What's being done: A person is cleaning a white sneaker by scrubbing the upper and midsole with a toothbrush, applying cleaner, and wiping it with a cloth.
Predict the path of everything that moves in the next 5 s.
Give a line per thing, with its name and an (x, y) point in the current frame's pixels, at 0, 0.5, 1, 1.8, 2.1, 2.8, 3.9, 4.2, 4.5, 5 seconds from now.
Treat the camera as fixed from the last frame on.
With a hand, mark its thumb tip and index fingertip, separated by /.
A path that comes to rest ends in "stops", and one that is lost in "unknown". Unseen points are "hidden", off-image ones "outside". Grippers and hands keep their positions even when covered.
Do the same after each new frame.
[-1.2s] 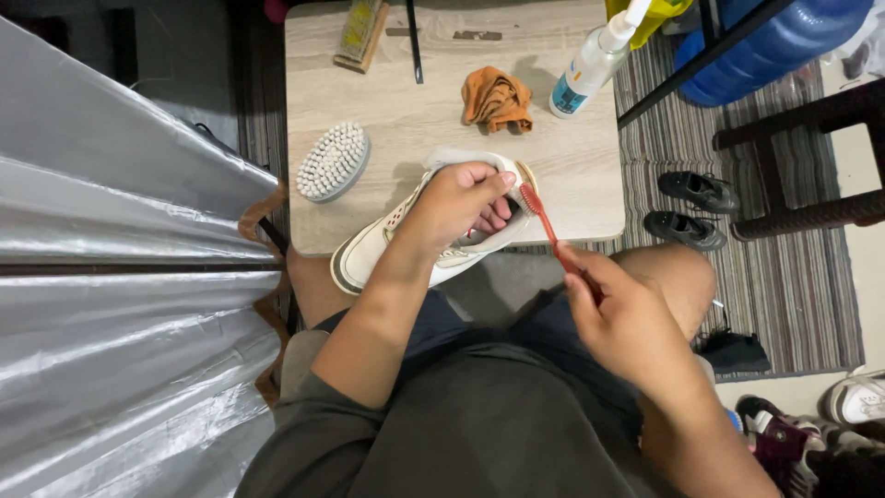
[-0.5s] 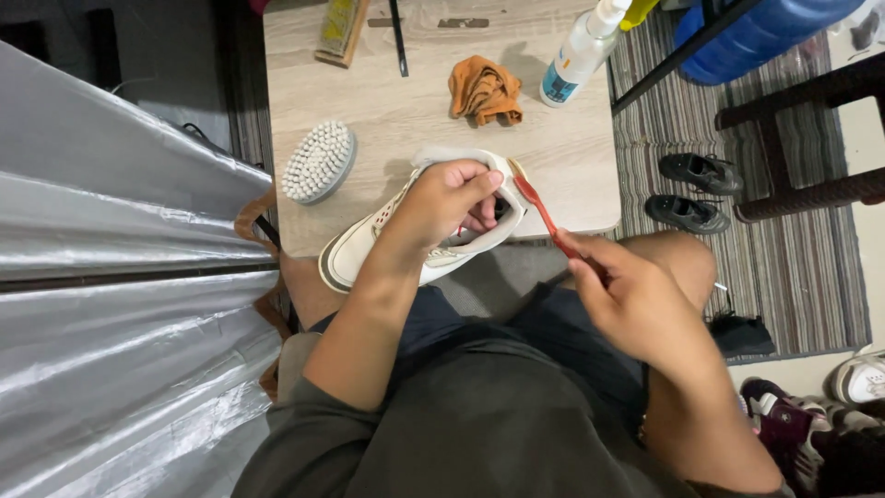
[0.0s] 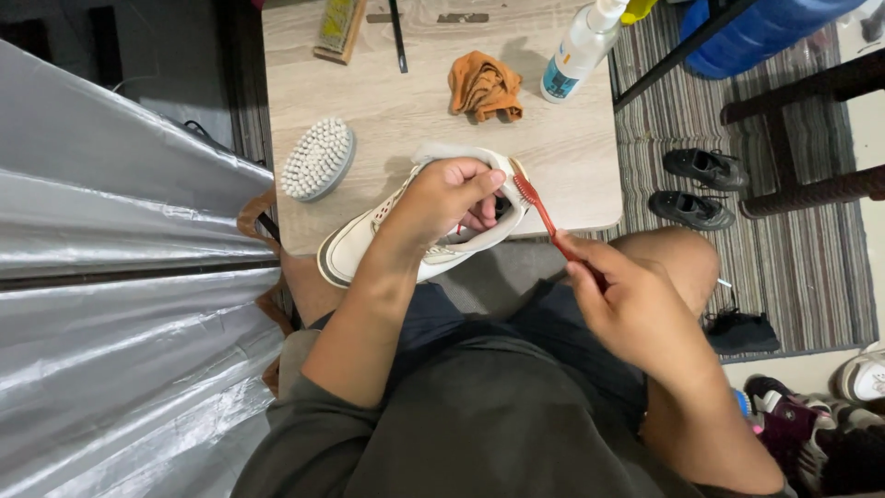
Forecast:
red toothbrush: (549, 225) (546, 219) (548, 212) (537, 211) (531, 193) (552, 236) (544, 223) (534, 203) (547, 224) (535, 199)
right hand: (562, 258)/(548, 236) (560, 254)/(544, 231) (561, 250)/(555, 224) (552, 255)/(545, 230) (543, 232)/(539, 213) (557, 280)/(550, 254) (564, 276)/(556, 238) (551, 254)/(544, 217) (566, 275)/(561, 234) (546, 245)/(543, 219)

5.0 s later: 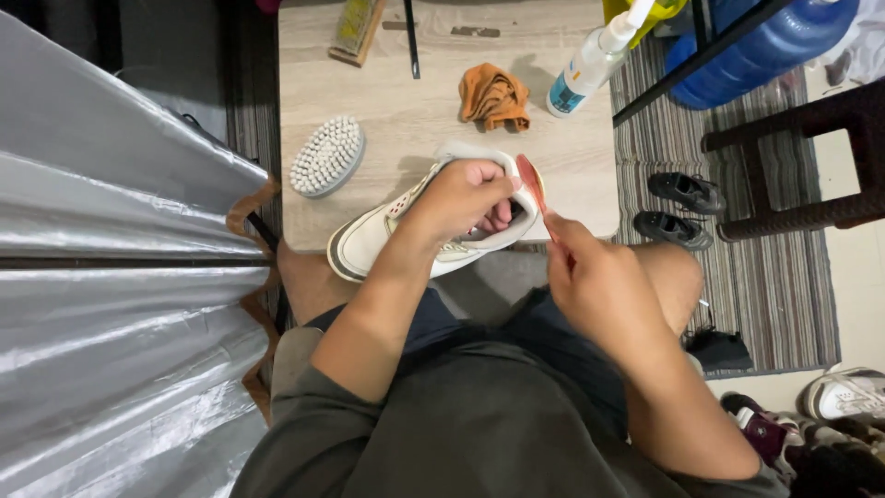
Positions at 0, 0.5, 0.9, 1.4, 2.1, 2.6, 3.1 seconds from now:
red toothbrush: (543, 208) (544, 217) (554, 220) (563, 232) (608, 181) (565, 166) (558, 156)
right hand: (553, 253)/(550, 228) (554, 257)/(545, 232) (566, 264)/(557, 239) (576, 268)/(564, 239) (622, 226)/(628, 188) (577, 193)/(577, 171) (560, 170)/(559, 150)

